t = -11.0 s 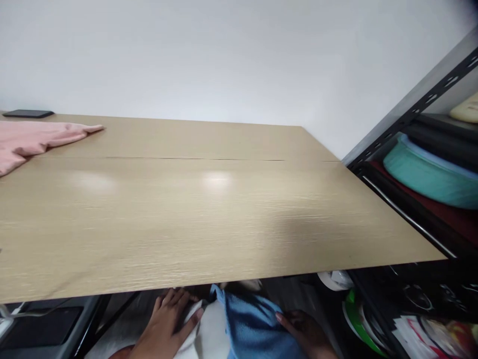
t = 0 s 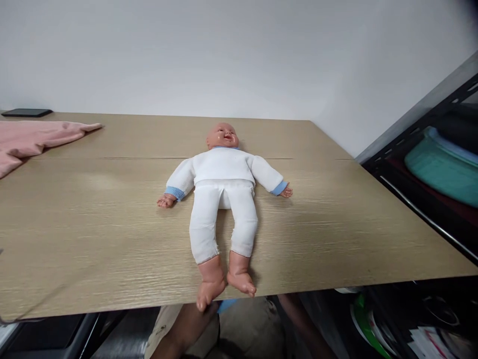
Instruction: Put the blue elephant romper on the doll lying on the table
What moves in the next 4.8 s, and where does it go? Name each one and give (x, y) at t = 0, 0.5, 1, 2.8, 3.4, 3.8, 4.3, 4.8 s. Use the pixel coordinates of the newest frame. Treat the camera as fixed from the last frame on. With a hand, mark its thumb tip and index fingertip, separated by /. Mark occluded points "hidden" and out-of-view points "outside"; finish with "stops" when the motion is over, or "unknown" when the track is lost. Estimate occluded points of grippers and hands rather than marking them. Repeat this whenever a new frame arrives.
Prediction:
blue elephant romper: hidden (237, 338) outside (239, 294) (232, 294) (228, 285) (227, 289) (226, 293)
left hand: (227, 301)/(224, 294) outside/(199, 338) outside/(258, 291) (249, 269)/(243, 258) (207, 333)/(236, 275) (210, 281)/(232, 266) (178, 284)/(224, 262) (219, 344)/(231, 252)

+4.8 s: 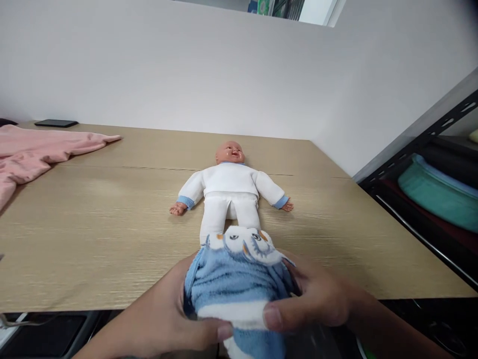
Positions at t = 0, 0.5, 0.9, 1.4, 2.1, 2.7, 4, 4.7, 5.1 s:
blue elephant romper: (238, 287) (222, 287) (220, 294) (226, 290) (227, 265) (229, 239) (251, 244) (249, 246) (243, 246)
left hand: (233, 328)/(239, 256) (209, 282)/(207, 263) (203, 297)/(199, 272) (204, 301)/(205, 271) (211, 268)/(211, 249) (211, 248)/(212, 240) (256, 233)/(256, 223) (238, 252)/(248, 245) (239, 248)/(245, 243)
right hand: outside/(224, 294) (237, 282)/(238, 280) (234, 295)/(236, 292) (235, 298)/(234, 292) (244, 270)/(234, 260) (232, 249)/(221, 238) (264, 226)/(264, 223) (265, 236)/(248, 225) (263, 237)/(245, 221)

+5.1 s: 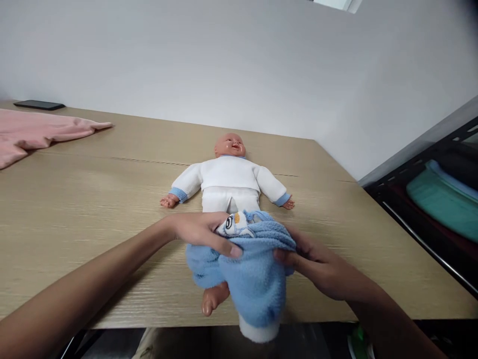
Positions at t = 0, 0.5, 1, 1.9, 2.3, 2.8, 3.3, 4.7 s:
blue elephant romper: (245, 261) (239, 259) (245, 252) (248, 265) (248, 267) (243, 255) (244, 253) (236, 243)
left hand: (240, 265)/(246, 255) (237, 255)/(242, 259) (241, 281)/(245, 265) (248, 262)/(255, 248) (248, 265)/(262, 244) (247, 267)/(264, 241) (257, 254)/(267, 235) (202, 222)/(205, 215)
right hand: (269, 253)/(248, 229) (261, 277)/(251, 264) (255, 268)/(252, 246) (268, 274)/(260, 251) (262, 285)/(264, 256) (273, 266)/(273, 252) (279, 253)/(275, 251) (261, 205)/(262, 209)

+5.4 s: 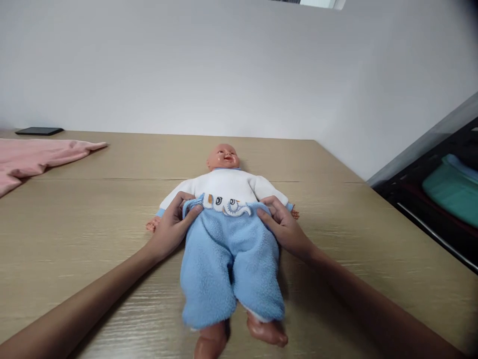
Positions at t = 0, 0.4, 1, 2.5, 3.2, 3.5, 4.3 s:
baby doll in white top: (228, 205) (226, 205) (228, 203) (231, 209) (229, 204) (230, 206) (217, 201)
blue elephant romper: (232, 254) (232, 251) (231, 240) (236, 247) (233, 238) (234, 241) (226, 242)
left hand: (204, 206)/(196, 208) (199, 208)/(198, 209) (200, 200)/(197, 207) (200, 213)/(204, 215) (199, 194)/(200, 200) (202, 196)/(204, 201) (184, 200)/(186, 205)
right hand: (256, 210)/(258, 211) (265, 204)/(268, 201) (255, 197)/(256, 202) (268, 207)/(261, 208) (258, 189)/(257, 193) (254, 195)/(253, 193) (203, 171)/(204, 173)

